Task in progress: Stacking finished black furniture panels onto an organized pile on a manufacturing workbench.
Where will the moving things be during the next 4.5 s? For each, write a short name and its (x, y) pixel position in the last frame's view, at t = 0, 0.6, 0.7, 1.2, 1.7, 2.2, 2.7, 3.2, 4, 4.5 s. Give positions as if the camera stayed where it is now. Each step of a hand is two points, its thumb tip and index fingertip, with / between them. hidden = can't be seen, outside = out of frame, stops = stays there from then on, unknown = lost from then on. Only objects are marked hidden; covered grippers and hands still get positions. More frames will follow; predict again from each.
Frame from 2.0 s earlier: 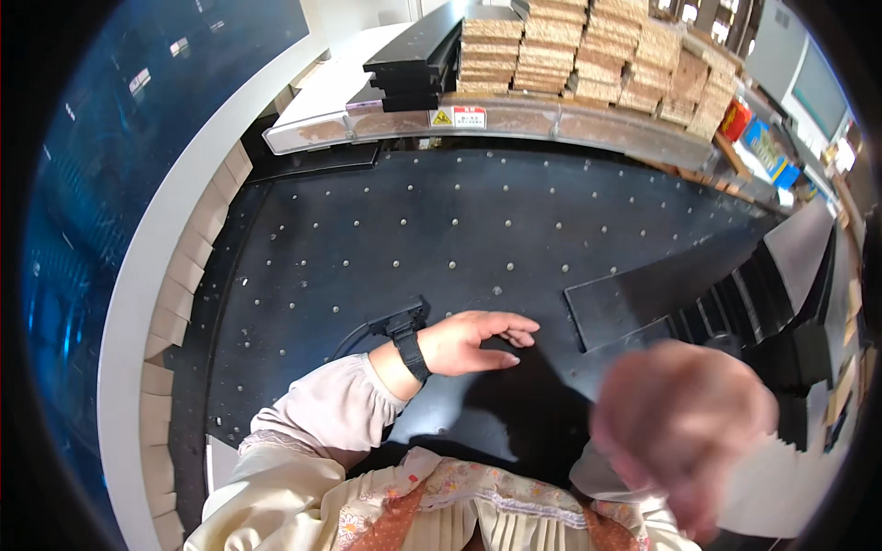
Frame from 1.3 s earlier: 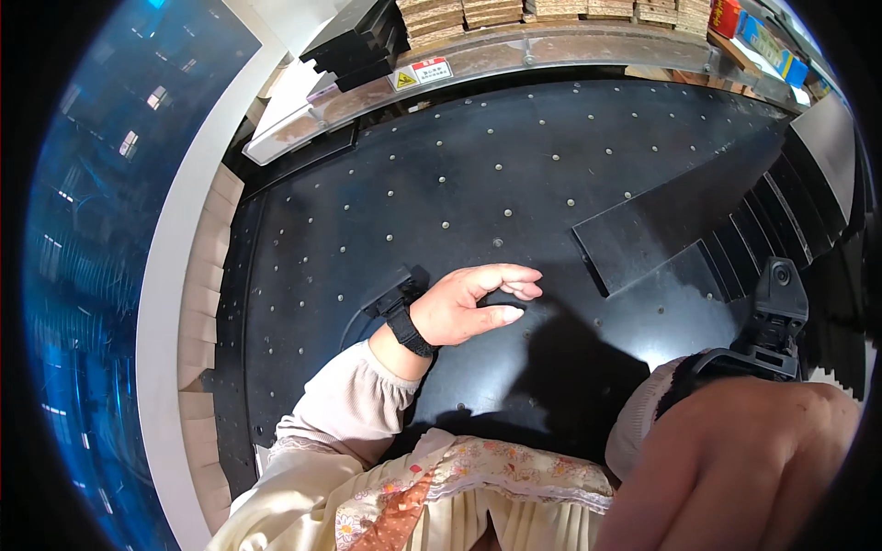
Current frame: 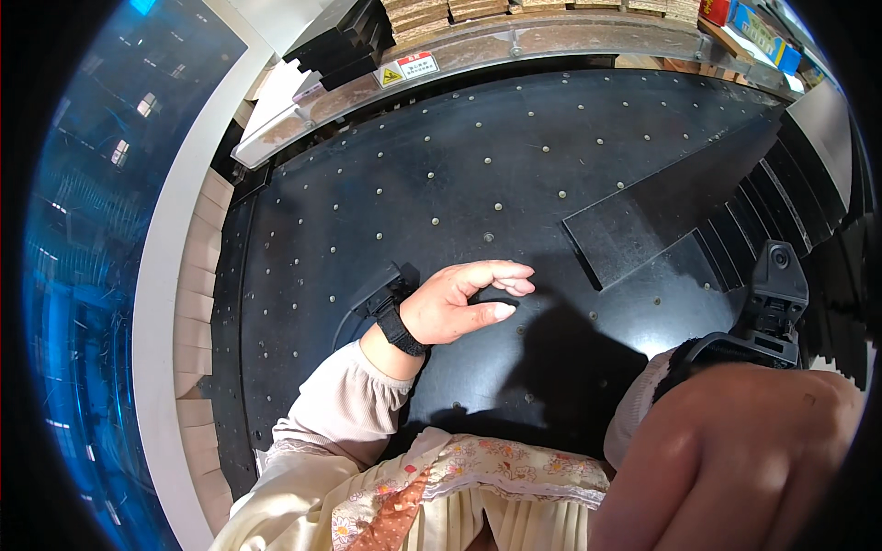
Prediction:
left hand: (505, 316)/(528, 272) (512, 316)/(535, 280) (508, 317)/(531, 281) (497, 323)/(519, 265) (475, 344)/(518, 297) (470, 346)/(508, 268) (487, 336)/(517, 280) (487, 339)/(519, 283) stops
right hand: (731, 531)/(720, 540) (542, 431)/(529, 460) (451, 351)/(433, 354) (454, 331)/(461, 305) (433, 356)/(450, 332) (436, 332)/(443, 323) (462, 323)/(457, 317) (463, 332)/(463, 332) (457, 347)/(468, 338) (452, 352)/(471, 339)

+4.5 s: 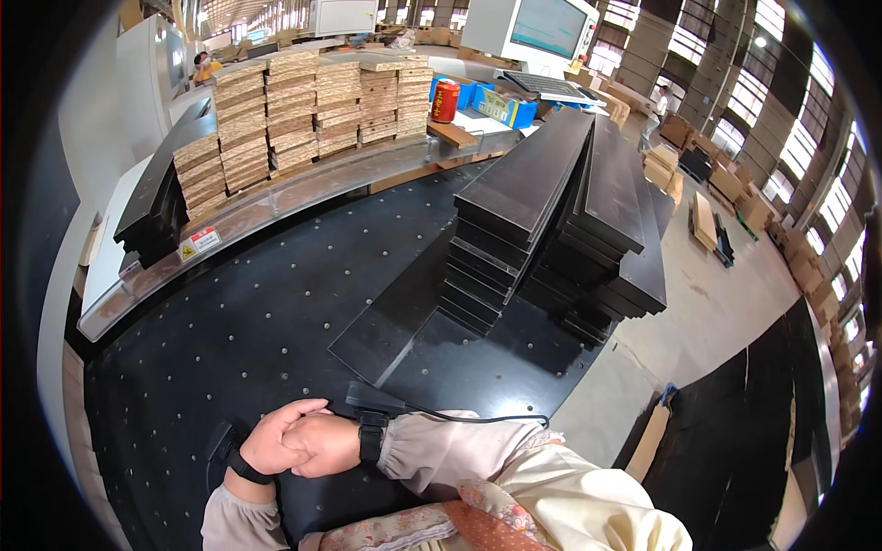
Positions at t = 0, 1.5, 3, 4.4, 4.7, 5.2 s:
long black furniture panel: hidden (257, 248) (293, 304) (608, 381) (668, 335) (667, 273)
left hand: (312, 452)/(322, 405) (298, 425)/(303, 379) (225, 442)/(183, 389) (422, 530)/(425, 475) (584, 469)/(566, 421) (637, 374)/(594, 347)
right hand: (298, 471)/(306, 456) (319, 435)/(305, 442) (313, 432)/(295, 432) (665, 320)/(646, 312) (672, 336)/(664, 315) (673, 315)/(657, 300)

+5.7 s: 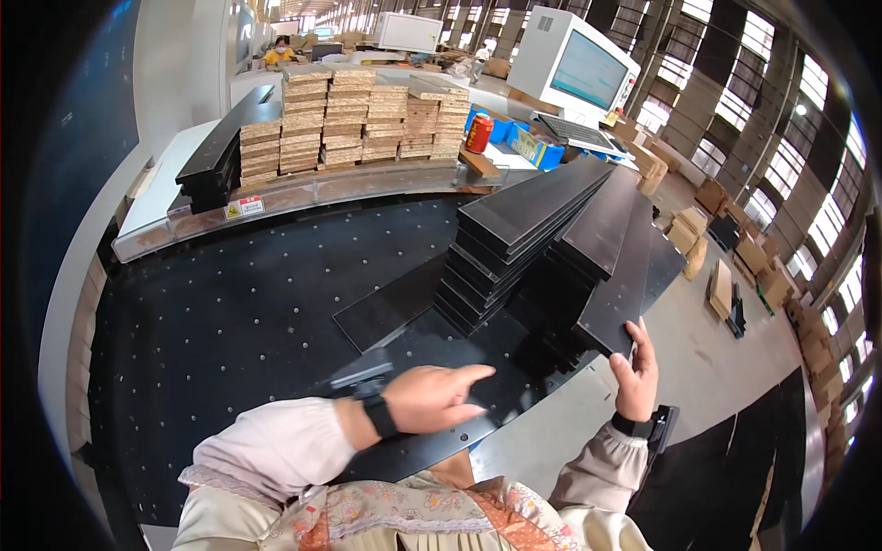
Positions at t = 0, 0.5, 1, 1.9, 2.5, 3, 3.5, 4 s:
long black furniture panel: (627, 269) (631, 254) (633, 257) (594, 220) stops
long black furniture panel: (409, 296) (409, 296) (412, 295) (343, 282) (282, 303) (257, 315) (253, 323) (210, 334)
left hand: (477, 410)/(489, 370) (344, 363)/(342, 342) (346, 357)/(343, 335) (231, 363)/(223, 313) (243, 349)/(220, 298) (214, 376)/(192, 323) (186, 387)/(166, 335) (204, 377)/(186, 326)
right hand: (613, 358)/(630, 325) (625, 324)/(636, 298) (628, 325)/(647, 304) (384, 405)/(380, 399) (311, 378)/(301, 354) (275, 358)/(276, 303) (377, 276)/(402, 247) (291, 345)/(275, 295)

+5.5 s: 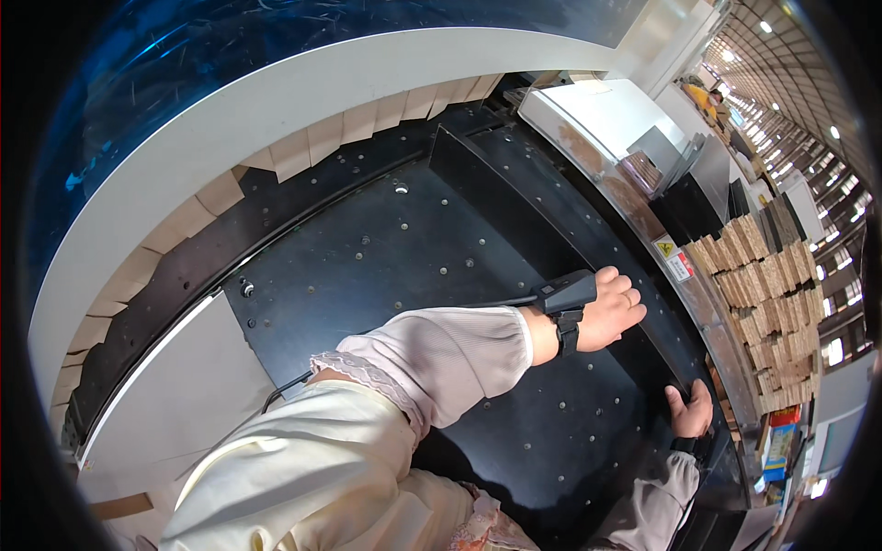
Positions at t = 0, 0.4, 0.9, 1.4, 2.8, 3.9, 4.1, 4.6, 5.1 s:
long black furniture panel: (558, 255) (582, 267) (568, 251) (583, 265) (642, 266) (641, 261) (577, 174) stops
left hand: (620, 331)/(630, 315) (600, 258)/(584, 242) (463, 121)/(454, 120) (579, 332)/(592, 283) (607, 280)/(606, 234) (603, 281)/(602, 236) (592, 315)/(607, 273) (539, 455)/(574, 432) (549, 450)/(579, 427)
right hand: (667, 388)/(693, 399) (674, 375)/(693, 391) (680, 366)/(691, 383) (655, 368)/(671, 357) (557, 472)/(589, 444) (556, 459)/(582, 434) (560, 460)/(580, 436) (582, 478)/(588, 468) outside

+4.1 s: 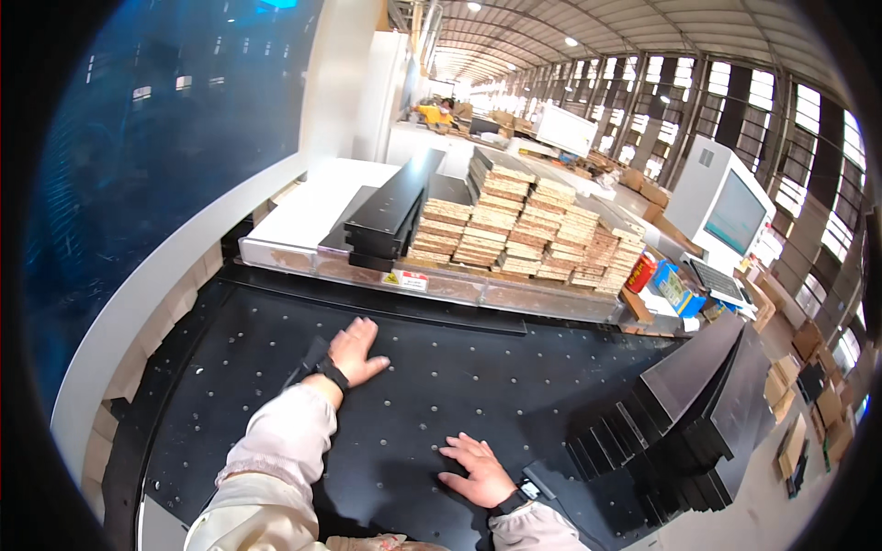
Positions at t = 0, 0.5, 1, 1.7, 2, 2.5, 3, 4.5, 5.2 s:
left hand: (384, 364)/(374, 327) (422, 485)/(437, 452) (426, 477)/(438, 445) unknown
right hand: (442, 478)/(443, 450) (475, 476)/(473, 466) outside outside outside outside outside outside (418, 494)/(413, 497)

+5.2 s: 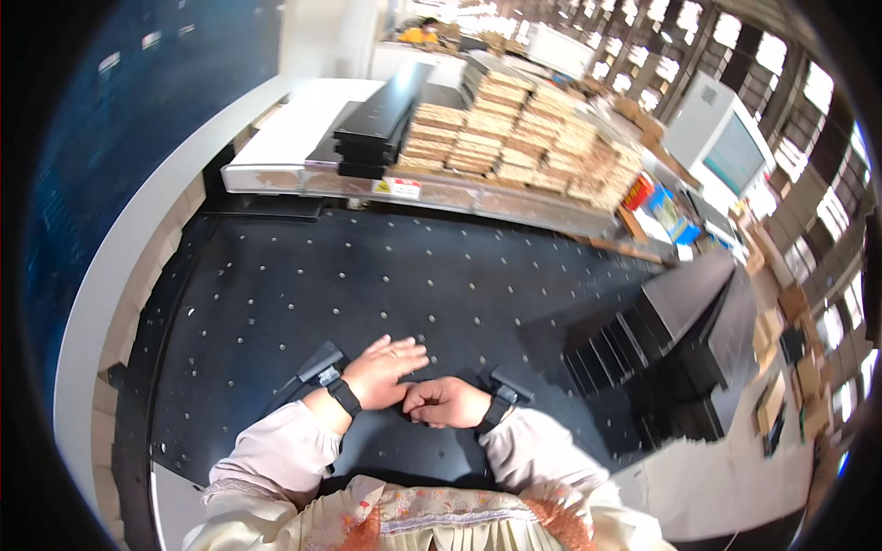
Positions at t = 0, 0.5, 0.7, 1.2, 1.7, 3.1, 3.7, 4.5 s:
left hand: (413, 387)/(423, 359) (419, 392)/(432, 368) (419, 392)/(432, 366) (417, 404)/(430, 371) (420, 401)/(433, 375) (409, 406)/(419, 384) (419, 396)/(431, 344) (439, 407)/(458, 360)
right hand: (419, 415)/(414, 418) (433, 397)/(422, 394) (431, 396)/(420, 392) (425, 409)/(410, 389) (415, 414)/(397, 393) (409, 416)/(391, 396) (418, 404)/(414, 353) (443, 373)/(454, 331)

